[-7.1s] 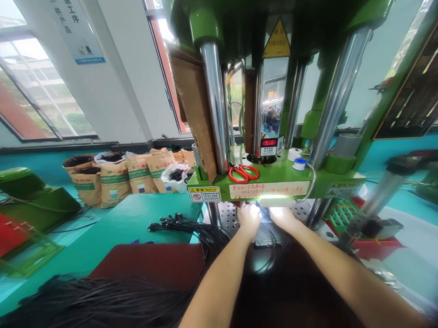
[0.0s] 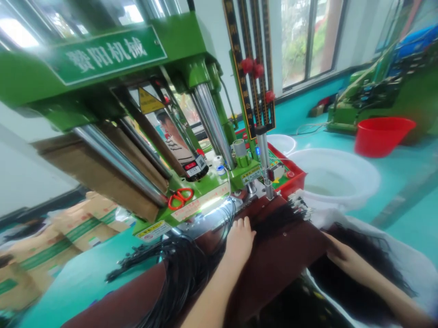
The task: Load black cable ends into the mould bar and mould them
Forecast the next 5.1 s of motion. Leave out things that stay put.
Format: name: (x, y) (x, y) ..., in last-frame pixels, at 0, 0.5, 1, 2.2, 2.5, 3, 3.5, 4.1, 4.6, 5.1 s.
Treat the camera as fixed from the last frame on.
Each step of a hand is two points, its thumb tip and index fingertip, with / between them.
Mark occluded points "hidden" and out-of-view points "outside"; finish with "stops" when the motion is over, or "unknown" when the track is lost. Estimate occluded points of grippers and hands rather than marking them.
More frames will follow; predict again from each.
bunch of black cables with metal plugs: hidden (269, 224) (268, 223) (285, 244) (287, 260) (276, 254) (276, 257) (251, 235) (253, 236) (265, 235)
left hand: (253, 230)/(249, 217) (254, 231)/(252, 231) (246, 229)/(248, 242) (253, 253)/(258, 248) (259, 283)/(264, 277) (280, 255)/(292, 266) (276, 236)/(284, 246) (249, 221)/(256, 229) (263, 227)/(263, 237) (279, 234)/(272, 242)
right hand: (326, 249)/(315, 235) (331, 244)/(318, 232) (298, 242)/(288, 225) (303, 232)/(290, 233) (291, 224)/(280, 226) (262, 232)/(249, 225) (260, 242)/(243, 226) (253, 202)/(245, 202) (277, 230)/(273, 231) (275, 224)/(269, 226)

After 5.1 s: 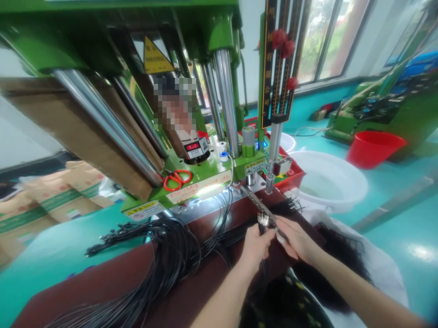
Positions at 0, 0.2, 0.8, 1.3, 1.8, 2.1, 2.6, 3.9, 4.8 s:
long metal mould bar: (260, 207) (262, 208) (264, 211) (263, 211) (263, 215) (262, 216) (263, 218) stops
bunch of black cables with metal plugs: (263, 228) (262, 229) (259, 229) (250, 228) (253, 229) (252, 233) (252, 239) (258, 247) (260, 248)
left hand: (278, 228)/(270, 235) (273, 227)/(269, 235) (274, 226)/(267, 234) (255, 217)/(258, 225) (266, 222)/(260, 231) (255, 219)/(257, 229) (255, 217)/(256, 227) (245, 214)/(247, 226) (248, 217)/(248, 230)
right hand: (275, 219)/(267, 220) (273, 223)/(266, 218) (277, 222)/(271, 215) (277, 223)/(271, 217) (276, 225)/(268, 218) (275, 227)/(266, 221) stops

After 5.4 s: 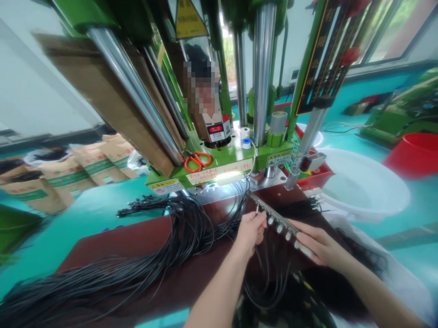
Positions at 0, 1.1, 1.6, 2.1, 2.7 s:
long metal mould bar: (279, 219) (276, 219) (278, 221) (274, 208) (254, 202)
bunch of black cables with metal plugs: (272, 246) (271, 245) (273, 245) (273, 228) (256, 217)
left hand: (266, 210)/(264, 225) (259, 206)/(256, 221) (262, 209)/(261, 223) (259, 227)/(261, 224) (233, 213)/(236, 213)
right hand: (295, 232)/(282, 221) (295, 234)/(282, 221) (300, 237)/(284, 225) (294, 214)/(286, 210) (265, 197)/(258, 198)

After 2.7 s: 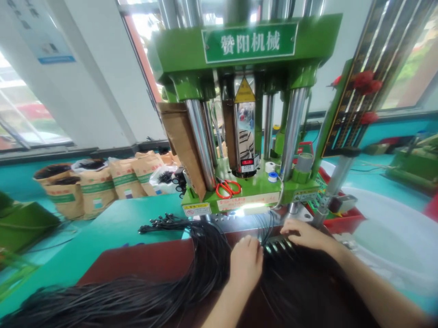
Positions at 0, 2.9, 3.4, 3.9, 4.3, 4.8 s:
long metal mould bar: hidden hidden hidden hidden (246, 204) (248, 216)
bunch of black cables: (266, 226) (262, 218) (258, 211) (276, 222) (265, 225) (250, 271)
left hand: (258, 248)/(260, 249) (261, 211)/(258, 210) (257, 205)/(255, 204) (271, 208)/(280, 210) (269, 231)/(271, 243) (265, 283)/(261, 301)
right hand: (291, 235)/(282, 235) (266, 193)/(265, 194) unknown

